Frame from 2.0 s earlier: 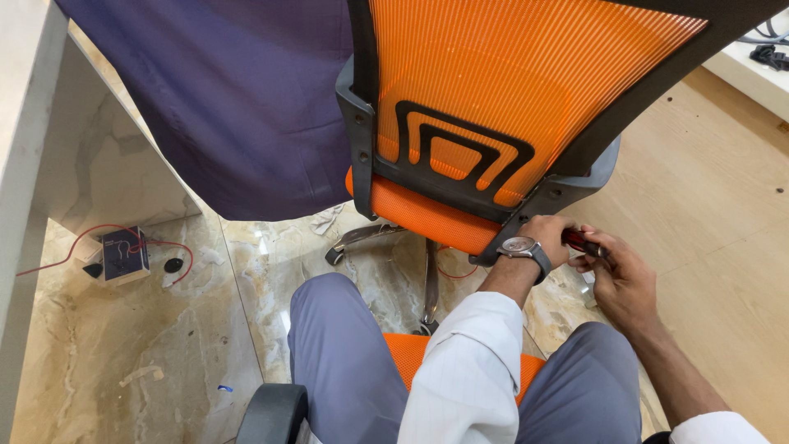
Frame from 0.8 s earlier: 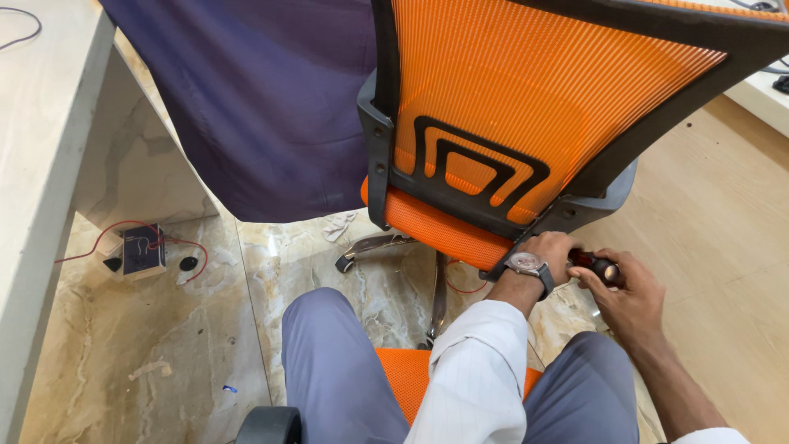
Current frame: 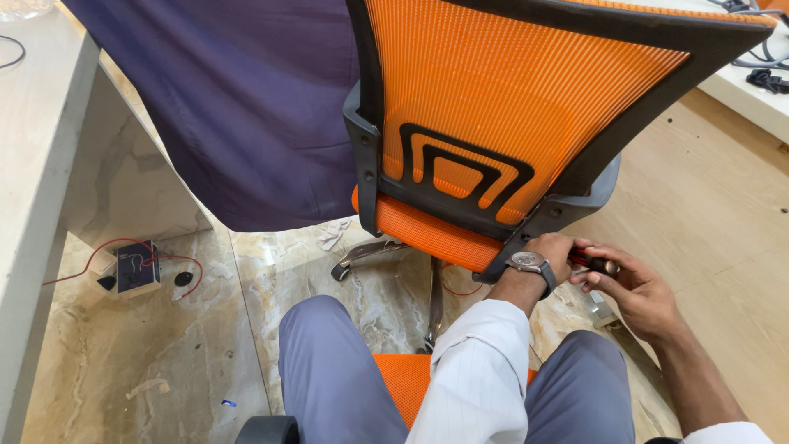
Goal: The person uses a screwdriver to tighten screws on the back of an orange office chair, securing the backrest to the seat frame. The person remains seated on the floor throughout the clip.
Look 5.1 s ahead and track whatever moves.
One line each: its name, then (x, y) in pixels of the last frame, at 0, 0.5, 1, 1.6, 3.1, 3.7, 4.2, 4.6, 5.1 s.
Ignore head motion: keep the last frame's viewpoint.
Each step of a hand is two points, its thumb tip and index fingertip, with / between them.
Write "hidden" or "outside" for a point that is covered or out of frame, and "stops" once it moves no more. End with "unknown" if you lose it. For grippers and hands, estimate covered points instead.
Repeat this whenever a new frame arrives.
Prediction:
right hand: (590, 277)/(587, 252) (598, 274)/(600, 250) (596, 276)/(604, 246) (597, 277)/(597, 252) (603, 281)/(602, 255) (608, 276)/(610, 252) (617, 270)/(614, 252) (616, 276)/(609, 257) (616, 274)/(612, 250)

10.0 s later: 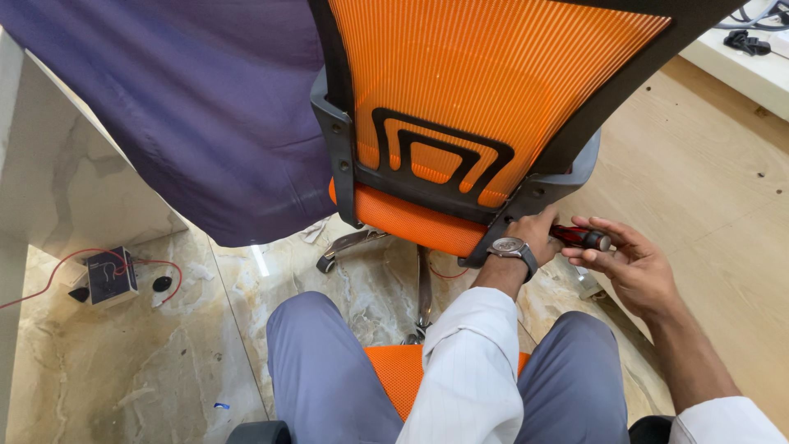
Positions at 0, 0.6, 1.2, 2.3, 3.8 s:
red and black screwdriver: (568, 234) (563, 247) (564, 251) (559, 248) (566, 244)
left hand: (559, 245)/(554, 218) (553, 252)/(557, 229) (552, 254)/(559, 236) (536, 247)/(553, 234) (554, 252)/(556, 225)
right hand: (591, 255)/(587, 224) (586, 271)/(580, 247) (583, 279)/(579, 258) (572, 276)/(560, 261) (577, 267)/(589, 243)

